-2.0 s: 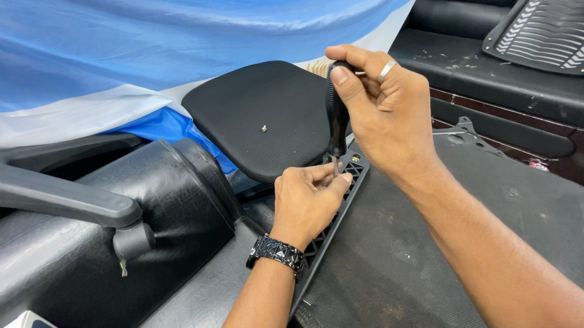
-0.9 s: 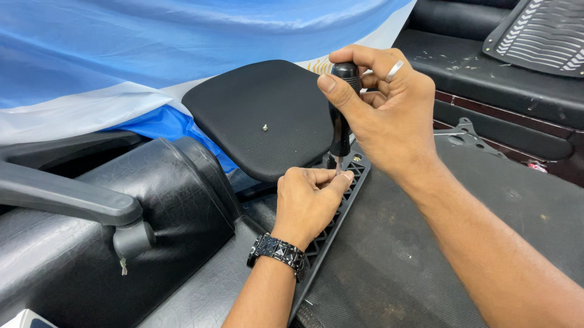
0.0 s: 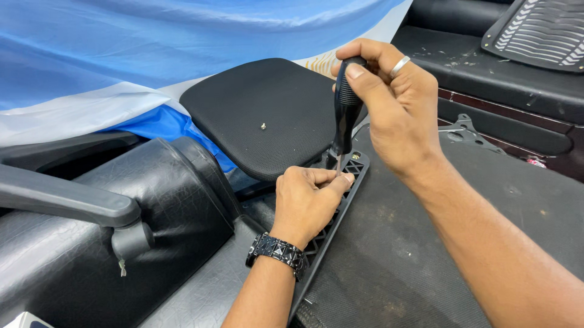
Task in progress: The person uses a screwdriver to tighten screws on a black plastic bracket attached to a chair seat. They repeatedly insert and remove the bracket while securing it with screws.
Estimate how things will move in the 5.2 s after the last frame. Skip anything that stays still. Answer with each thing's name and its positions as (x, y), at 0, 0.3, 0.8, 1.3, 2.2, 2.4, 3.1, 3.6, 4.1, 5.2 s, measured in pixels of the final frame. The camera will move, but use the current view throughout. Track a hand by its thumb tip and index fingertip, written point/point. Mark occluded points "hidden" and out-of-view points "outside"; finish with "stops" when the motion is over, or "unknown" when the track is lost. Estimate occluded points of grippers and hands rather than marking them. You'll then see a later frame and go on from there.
right hand: (346, 71)/(341, 56) (337, 68)/(338, 55) (327, 72)/(327, 59) (325, 77)/(327, 56) (339, 64)/(344, 55) (347, 59)/(345, 49) (353, 51)/(343, 44) (353, 59)/(341, 47) (355, 59)/(340, 50) (357, 62)/(341, 44)

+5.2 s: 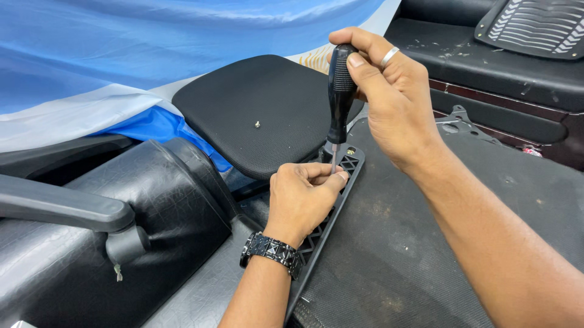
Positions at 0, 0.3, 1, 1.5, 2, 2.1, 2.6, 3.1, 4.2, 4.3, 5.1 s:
black-handled screwdriver: (339, 108) (340, 110) (342, 110) (339, 110) (343, 113) (340, 115) (342, 118) (345, 120) (332, 115) (332, 115) (339, 110)
left hand: (342, 175)/(338, 171) (341, 178)/(339, 176) (342, 174)/(338, 171) (343, 174)/(339, 173) (347, 175)/(341, 172) (348, 175)/(343, 172) (349, 177)/(342, 180) (349, 177)/(343, 181) (350, 175)/(344, 180) (349, 176)/(344, 182) (347, 175)/(347, 175)
right hand: (346, 56)/(330, 38) (340, 68)/(340, 36) (342, 67)/(337, 42) (340, 66)/(336, 41) (336, 59)/(335, 45) (332, 60)/(331, 45) (322, 56)/(332, 46) (329, 56)/(339, 50) (308, 58)/(320, 39) (312, 57)/(323, 39) (324, 61)/(332, 33)

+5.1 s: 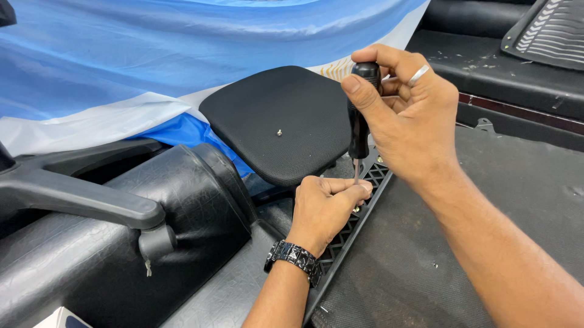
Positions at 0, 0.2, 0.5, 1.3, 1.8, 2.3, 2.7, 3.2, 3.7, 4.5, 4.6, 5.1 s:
black-handled screwdriver: (360, 126) (356, 127) (360, 130) (353, 135) (347, 142) (358, 134) stops
left hand: (366, 187)/(365, 186) (367, 189)/(366, 186) (368, 189)/(364, 187) (360, 201)/(352, 200) (358, 200)/(345, 210) (361, 204)/(346, 211) (359, 204)/(345, 210) (357, 205)/(345, 214) (359, 203)/(346, 209) (359, 203)/(348, 205) (358, 203)/(349, 203) (358, 197)/(350, 197)
right hand: (346, 81)/(354, 54) (359, 79)/(349, 62) (351, 78)/(352, 61) (337, 84)/(342, 61) (328, 95)/(342, 73) (364, 70)/(351, 61) (348, 77)/(351, 58) (357, 75)/(350, 59) (368, 76)/(357, 63) (354, 78)/(353, 60) (352, 79)/(355, 60) (349, 80)/(353, 57)

